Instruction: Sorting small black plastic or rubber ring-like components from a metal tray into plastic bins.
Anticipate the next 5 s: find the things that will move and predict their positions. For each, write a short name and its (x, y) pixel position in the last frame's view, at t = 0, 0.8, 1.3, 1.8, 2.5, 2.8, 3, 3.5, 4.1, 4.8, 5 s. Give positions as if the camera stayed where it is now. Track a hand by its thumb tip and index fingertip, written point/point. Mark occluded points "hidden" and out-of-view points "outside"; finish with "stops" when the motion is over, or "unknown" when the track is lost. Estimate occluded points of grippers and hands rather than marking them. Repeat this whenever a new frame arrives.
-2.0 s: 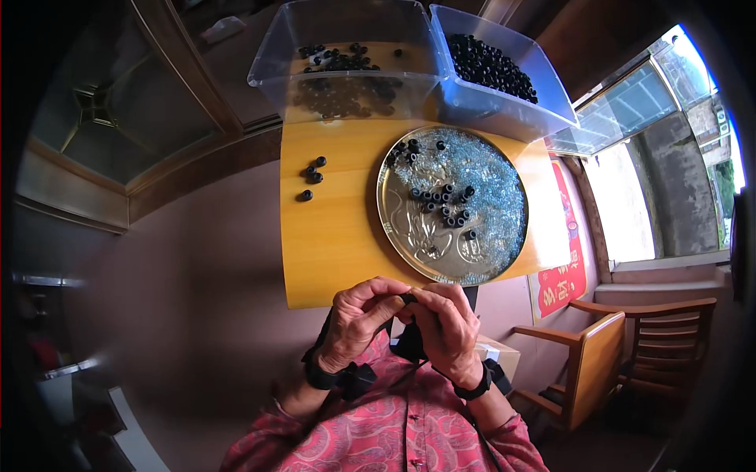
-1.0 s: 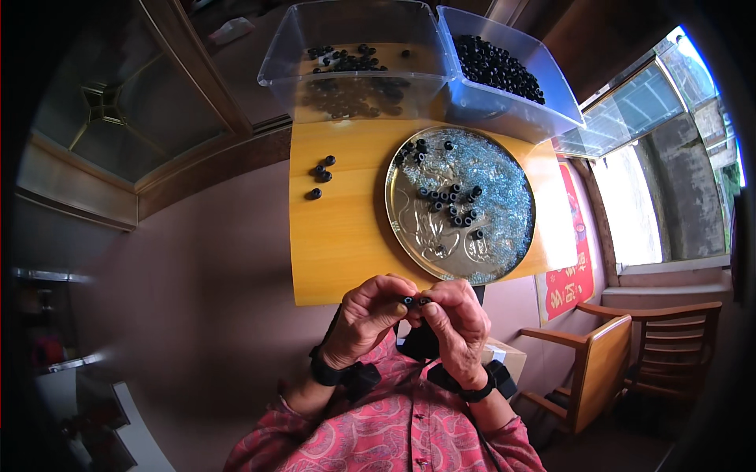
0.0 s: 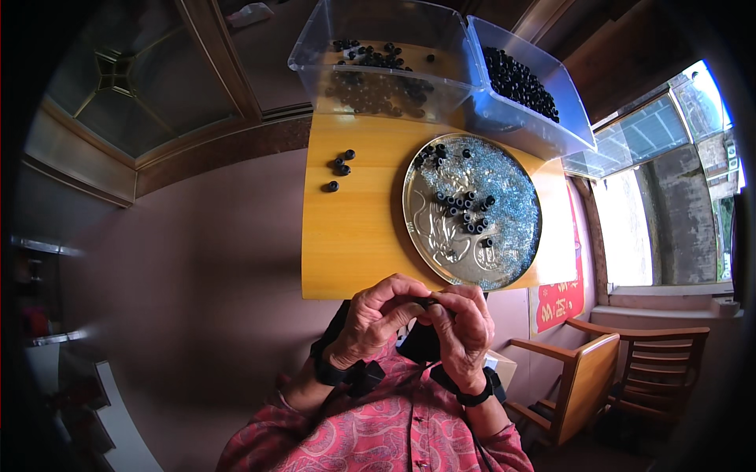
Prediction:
black ring with blue centre: (422, 302) (421, 304) (421, 303) (406, 302) hidden hidden hidden hidden hidden hidden hidden
left hand: (420, 307)/(425, 293) (413, 306)/(420, 297) (412, 302)/(421, 295) (398, 301)/(403, 297) (379, 276)/(383, 272) (380, 279)/(385, 274) (381, 281)/(386, 275) (378, 290)/(392, 274) (388, 308)/(391, 288) (403, 316)/(404, 304) (405, 313)/(401, 302)
right hand: (432, 307)/(434, 297) (429, 311)/(436, 298) (425, 310)/(433, 298) (411, 310)/(414, 295) (392, 290)/(391, 283) (394, 292)/(390, 283) (393, 290)/(391, 283) (392, 288)/(394, 284) (402, 290)/(405, 276) (386, 308)/(374, 291) (387, 307)/(375, 291)

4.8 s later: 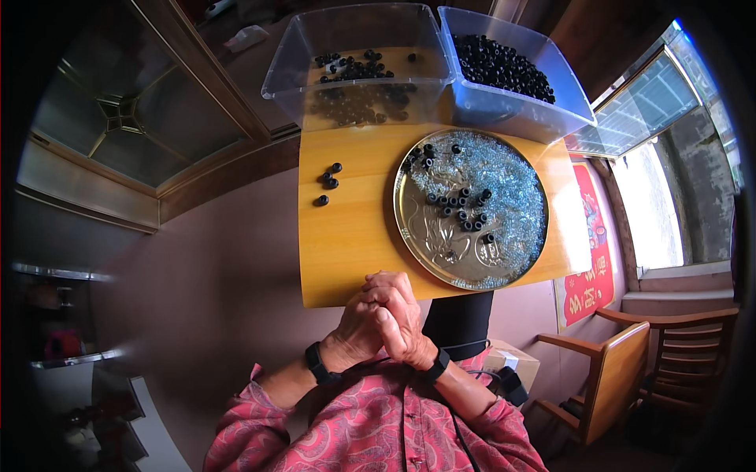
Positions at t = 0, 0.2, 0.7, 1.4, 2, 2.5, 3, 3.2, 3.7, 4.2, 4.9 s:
black ring with blue centre: hidden hidden hidden hidden hidden hidden (372, 286) (374, 286) (378, 290) (369, 298) (356, 308)
small black insert cap: hidden hidden hidden hidden hidden (393, 286) hidden hidden hidden (365, 281) (368, 282)
left hand: (404, 321)/(405, 308) (407, 318)/(402, 306) (398, 319)/(399, 308) (386, 296)/(391, 287) (375, 283)/(380, 273) (369, 280)/(375, 272) (365, 284)/(373, 275) (366, 282)/(375, 274) (371, 289)/(380, 280) (372, 305)/(380, 298) (345, 305)/(359, 299)
right hand: (377, 314)/(368, 298) (379, 313)/(370, 297) (384, 311)/(373, 300) (404, 296)/(408, 274) (401, 296)/(400, 277) (394, 294)/(395, 276) (392, 288)/(391, 279) (395, 289)/(389, 278) (392, 292)/(392, 277) (389, 311)/(392, 289) (383, 290)/(374, 275)

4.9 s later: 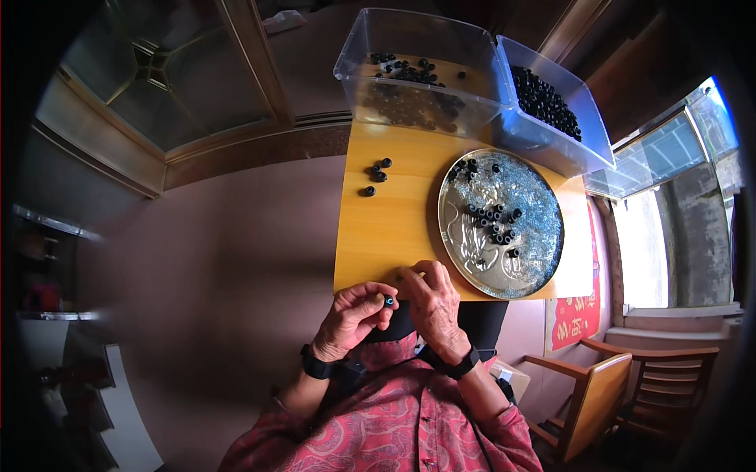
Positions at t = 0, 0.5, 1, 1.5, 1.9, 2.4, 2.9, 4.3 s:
black ring with blue centre: (389, 301) (402, 299) (443, 294) (461, 294) (463, 295) (465, 296) (465, 298) (458, 298)
small black insert cap: (399, 277) (411, 293) (441, 294) (476, 294) (473, 294) (474, 296) (473, 297) (465, 300)
left hand: (379, 296)/(392, 292) (395, 295)/(407, 283) (429, 290)/(446, 279) (447, 290)/(465, 279) (450, 292)/(467, 278) (453, 293)/(469, 279) (454, 296)/(467, 283) (450, 297)/(455, 292)
right hand: (412, 286)/(407, 271) (419, 294)/(420, 283) (452, 292)/(455, 273) (474, 299)/(476, 285) (474, 300)/(476, 284) (475, 300)/(478, 286) (473, 302)/(476, 288) (465, 308)/(469, 293)

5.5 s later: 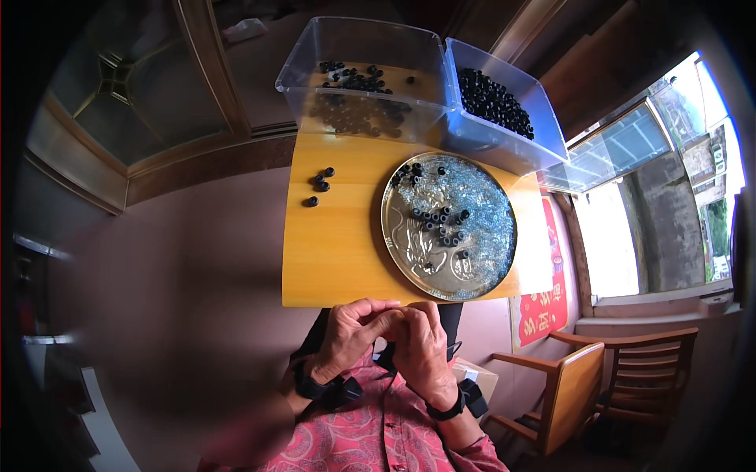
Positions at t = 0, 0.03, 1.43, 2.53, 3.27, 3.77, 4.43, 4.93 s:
black ring with blue centre: hidden hidden (389, 313) (411, 305) hidden hidden hidden hidden
left hand: (395, 315)/(397, 305) (396, 315)/(398, 307) (377, 308)/(392, 307) (423, 318)/(424, 292) (388, 81)/(383, 81) (390, 183)/(393, 177) (387, 174)/(389, 169) (383, 179)/(389, 176)
right hand: (396, 326)/(402, 311) (395, 326)/(402, 311) (350, 328)/(388, 281) (424, 298)/(411, 279) (427, 310)/(420, 300) (415, 305)/(410, 297) (404, 304)/(400, 298) (404, 304)/(400, 297)

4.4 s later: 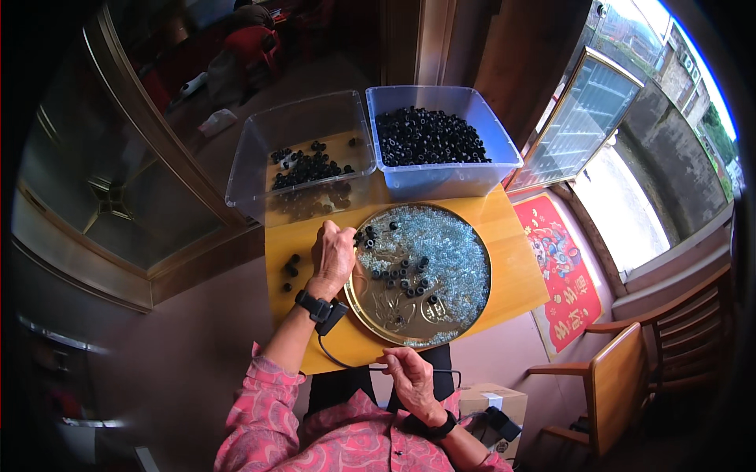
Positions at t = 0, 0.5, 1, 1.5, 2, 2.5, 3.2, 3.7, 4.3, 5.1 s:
black plastic ring: (410, 293) (410, 293) (410, 293) (410, 293) (410, 293) (410, 293) (410, 293) (412, 305) (406, 320) (398, 341)
black plastic ring: (358, 237) (356, 242) (354, 249) (352, 255) (350, 263) stops
left hand: (351, 242)/(352, 236) (349, 247)/(354, 242) (358, 251)/(358, 248) (367, 259)/(362, 255) (361, 296)/(372, 295) (360, 323)/(370, 318) (390, 326)/(388, 320) (392, 327)/(392, 316) (393, 339)/(399, 331) (389, 338)/(400, 332)

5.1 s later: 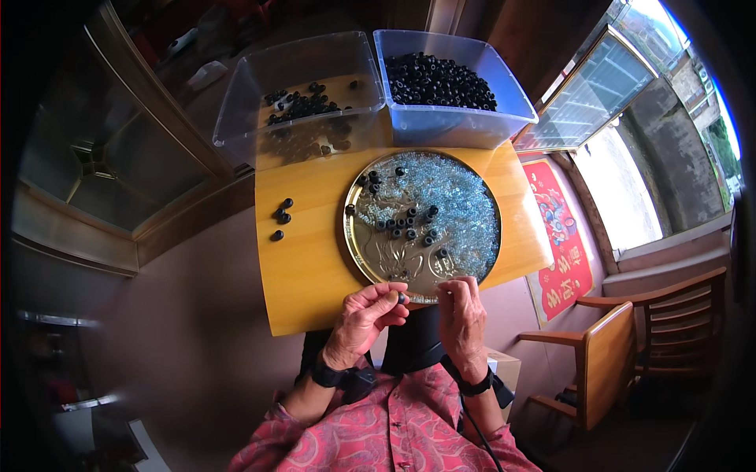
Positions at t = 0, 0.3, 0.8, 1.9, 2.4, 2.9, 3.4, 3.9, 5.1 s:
black plastic ring: (402, 297) (397, 296) (396, 295) (396, 311) (387, 307) (379, 301) (390, 307) stops
small black insert cap: hidden hidden hidden hidden hidden (398, 275) (396, 289) (403, 294) (399, 304)
left hand: (392, 294)/(402, 288) (387, 293)/(397, 285) (387, 297)/(396, 283) (390, 304)/(397, 300) (377, 298)/(389, 297) (369, 296)/(383, 288) (379, 300)/(393, 290) stops
right hand: (446, 290)/(448, 287) (416, 308)/(418, 301) (418, 310)/(420, 303) (405, 316)/(407, 310) (411, 298)/(412, 290) (403, 285)/(405, 273) (403, 299)/(401, 285) (407, 301)/(410, 288) (402, 311)/(408, 299)

